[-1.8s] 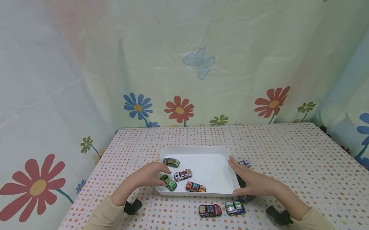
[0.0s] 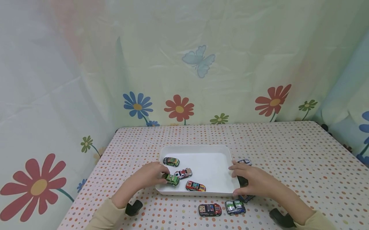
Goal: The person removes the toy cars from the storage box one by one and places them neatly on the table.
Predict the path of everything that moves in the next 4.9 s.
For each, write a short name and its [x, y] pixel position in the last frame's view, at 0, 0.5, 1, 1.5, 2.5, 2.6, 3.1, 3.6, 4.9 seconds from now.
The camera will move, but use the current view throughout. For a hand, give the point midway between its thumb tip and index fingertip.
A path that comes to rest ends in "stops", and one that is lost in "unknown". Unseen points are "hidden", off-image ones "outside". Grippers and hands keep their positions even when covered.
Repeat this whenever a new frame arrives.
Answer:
bright green toy car: [171, 180] [172, 173] [179, 180] [182, 212] stops
red and orange toy car: [195, 187] [195, 187] [195, 187] [195, 187] [195, 187] [195, 187] [195, 187] [196, 187] [192, 177]
left hand: [176, 179] [177, 171] [182, 180] [187, 210] [189, 213] [189, 213] [193, 176] [203, 184] [200, 177]

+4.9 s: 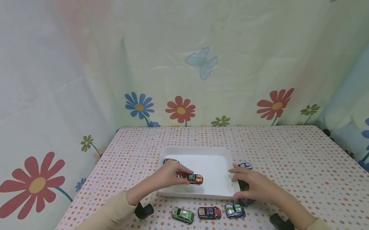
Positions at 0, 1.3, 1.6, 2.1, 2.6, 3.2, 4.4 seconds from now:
red and orange toy car: [193, 179] [161, 207] stops
left hand: [200, 179] [168, 207] [169, 207] [169, 207] [168, 203] [191, 168] [197, 179]

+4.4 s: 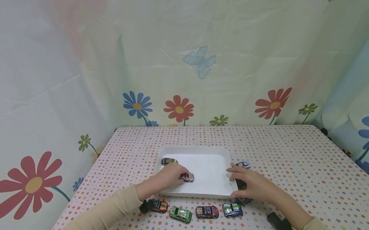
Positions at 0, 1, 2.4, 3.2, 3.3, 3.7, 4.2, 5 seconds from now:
white and red toy car: [186, 177] [187, 173] [153, 165] [143, 187] [143, 188] [145, 191] stops
left hand: [195, 178] [197, 173] [163, 167] [153, 187] [153, 188] [154, 192] [156, 183] [181, 159]

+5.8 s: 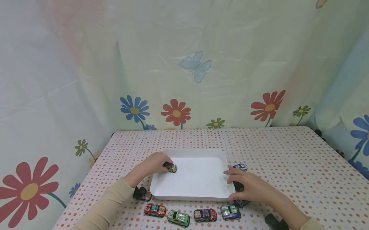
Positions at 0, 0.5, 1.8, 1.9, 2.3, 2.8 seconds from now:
black and lime toy car: [170, 167] [169, 159] [144, 180] stops
left hand: [179, 168] [177, 161] [152, 180] stops

